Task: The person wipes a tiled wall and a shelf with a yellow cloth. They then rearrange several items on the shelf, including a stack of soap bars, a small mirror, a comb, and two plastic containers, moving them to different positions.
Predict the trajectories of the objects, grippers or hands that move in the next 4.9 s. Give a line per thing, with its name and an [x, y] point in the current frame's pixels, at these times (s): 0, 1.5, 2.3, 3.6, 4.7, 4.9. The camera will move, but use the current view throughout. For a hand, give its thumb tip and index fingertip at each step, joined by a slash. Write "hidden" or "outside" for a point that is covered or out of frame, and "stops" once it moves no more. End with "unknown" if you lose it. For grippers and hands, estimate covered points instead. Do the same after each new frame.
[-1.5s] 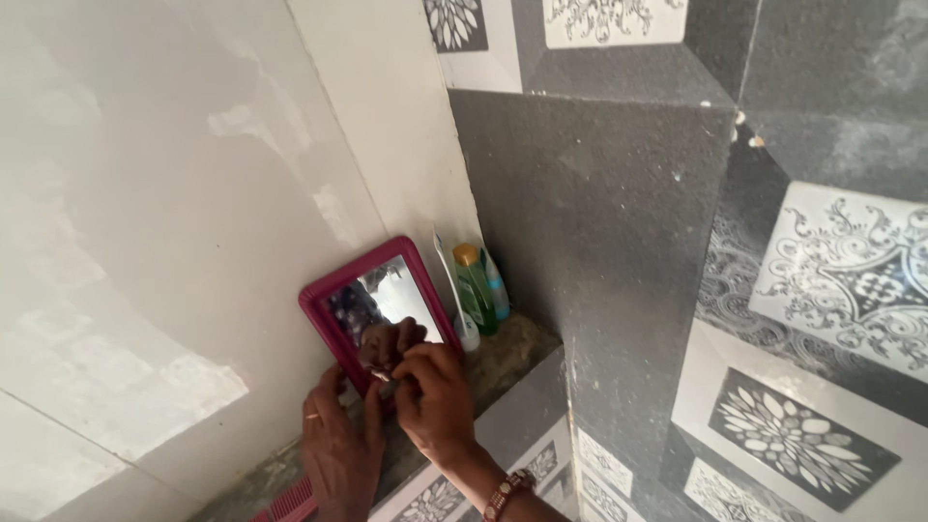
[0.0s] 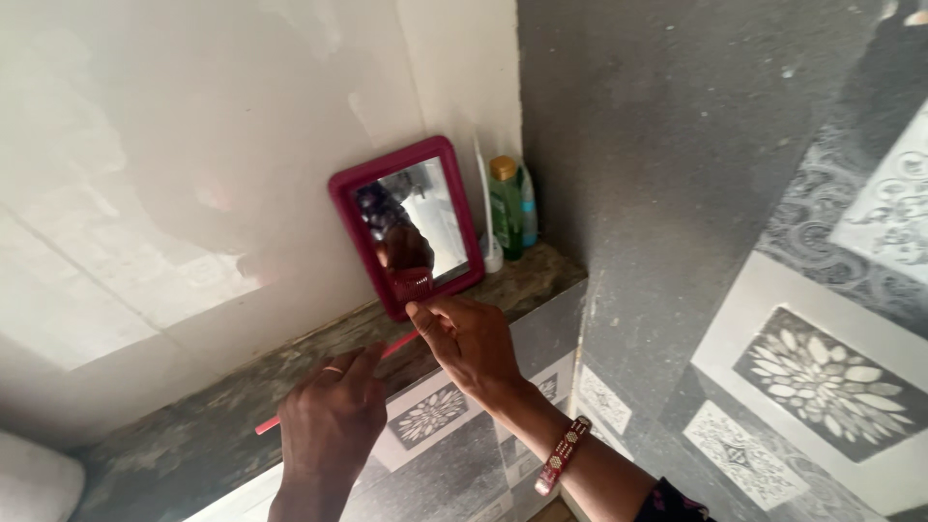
red comb: [348, 377] [492, 298] [499, 296] [511, 280] stops
white plastic container: [32, 481] [32, 481] [32, 481] [32, 481] [6, 439] [22, 426]
left hand: [369, 373]/[378, 341] [478, 327]/[468, 320] [467, 326]/[459, 314] [16, 481]/outside [38, 480]/outside [79, 461]/outside
right hand: [412, 310]/[419, 324] [499, 305]/[499, 313] [484, 328]/[491, 316] [127, 456]/[155, 352] outside/[101, 412] [59, 512]/[97, 394]

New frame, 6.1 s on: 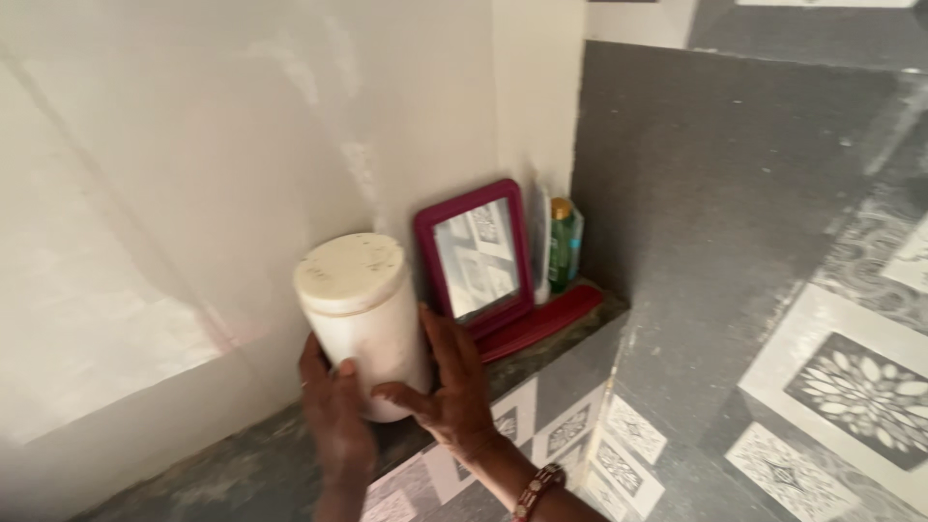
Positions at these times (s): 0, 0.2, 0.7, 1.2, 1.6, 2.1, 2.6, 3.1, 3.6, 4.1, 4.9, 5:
white plastic container: [365, 326] [366, 323] [389, 312] [424, 304] [419, 304] [416, 307] [409, 312] stops
blue jar with red lid: outside outside outside outside outside outside outside outside outside outside [154, 437] [197, 418]
left hand: [346, 365]/[322, 329] [354, 389]/[333, 337] [391, 381]/[352, 326] [442, 369]/[388, 334] [439, 373]/[382, 339] [441, 382]/[383, 342] [436, 383]/[359, 335] [248, 465]/[203, 438] [145, 503]/outside outside [255, 457]/[103, 472] [286, 449]/[149, 453]
right hand: [375, 393]/[422, 306] [372, 410]/[424, 305] [389, 404]/[444, 301] [425, 374]/[474, 300] [436, 371]/[470, 304] [461, 363]/[468, 311] [445, 375]/[448, 354] [232, 495]/[232, 457] [126, 516]/[186, 415] outside/[34, 505] outside/[259, 419] outside/[290, 409]

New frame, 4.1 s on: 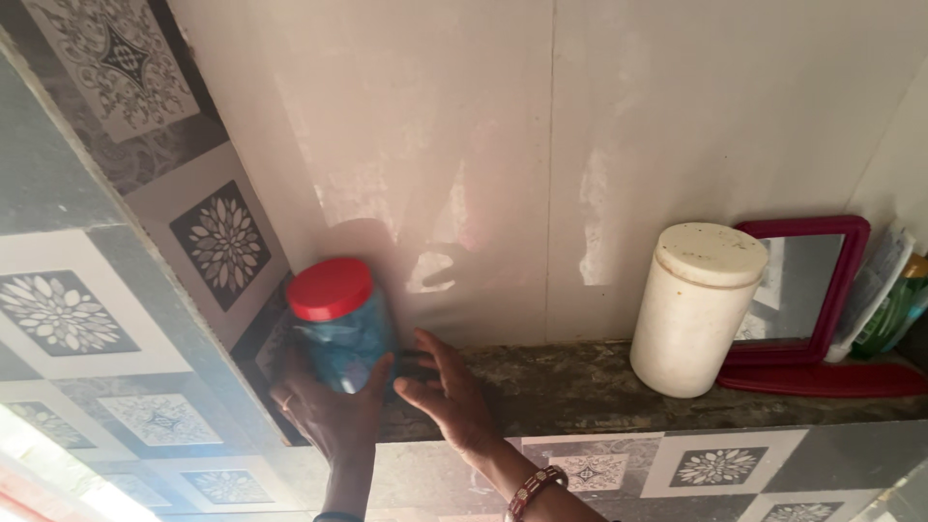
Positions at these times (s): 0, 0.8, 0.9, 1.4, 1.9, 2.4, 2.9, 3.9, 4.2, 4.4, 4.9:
blue jar with red lid: [342, 325] [527, 323] [558, 324] [616, 323] [636, 323] [634, 327] [631, 330] [614, 353] stops
left hand: [389, 363]/[284, 348] [557, 376]/[476, 331] [583, 382]/[504, 333] [632, 392]/[566, 329] [644, 398]/[586, 327] [644, 398]/[581, 340] [643, 404]/[573, 322] [725, 36]/outside outside outside outside
right hand: [401, 386]/[419, 331] [534, 419]/[568, 349] [561, 421]/[595, 354] [630, 402]/[656, 361] [649, 396]/[676, 371] [658, 392]/[668, 399] [649, 400]/[659, 403] [801, 73]/[834, 41] outside outside outside

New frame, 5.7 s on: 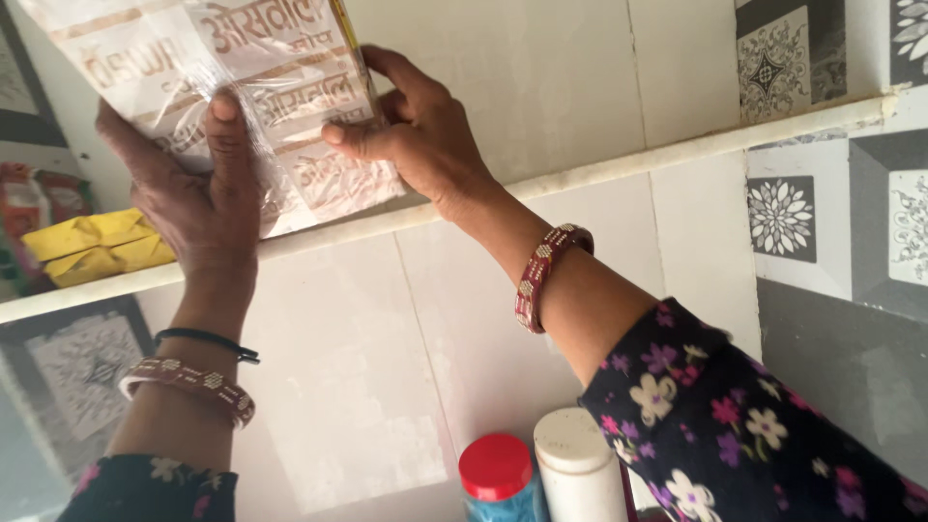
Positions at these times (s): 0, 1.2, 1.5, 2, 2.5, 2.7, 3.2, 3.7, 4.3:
wrapped pack of soap bars: [239, 99] outside outside outside outside outside outside outside outside
left hand: [233, 128]/[114, 97] outside outside outside outside outside outside outside outside
right hand: [329, 138]/[354, 54] outside/[351, 507] outside outside outside outside outside outside outside

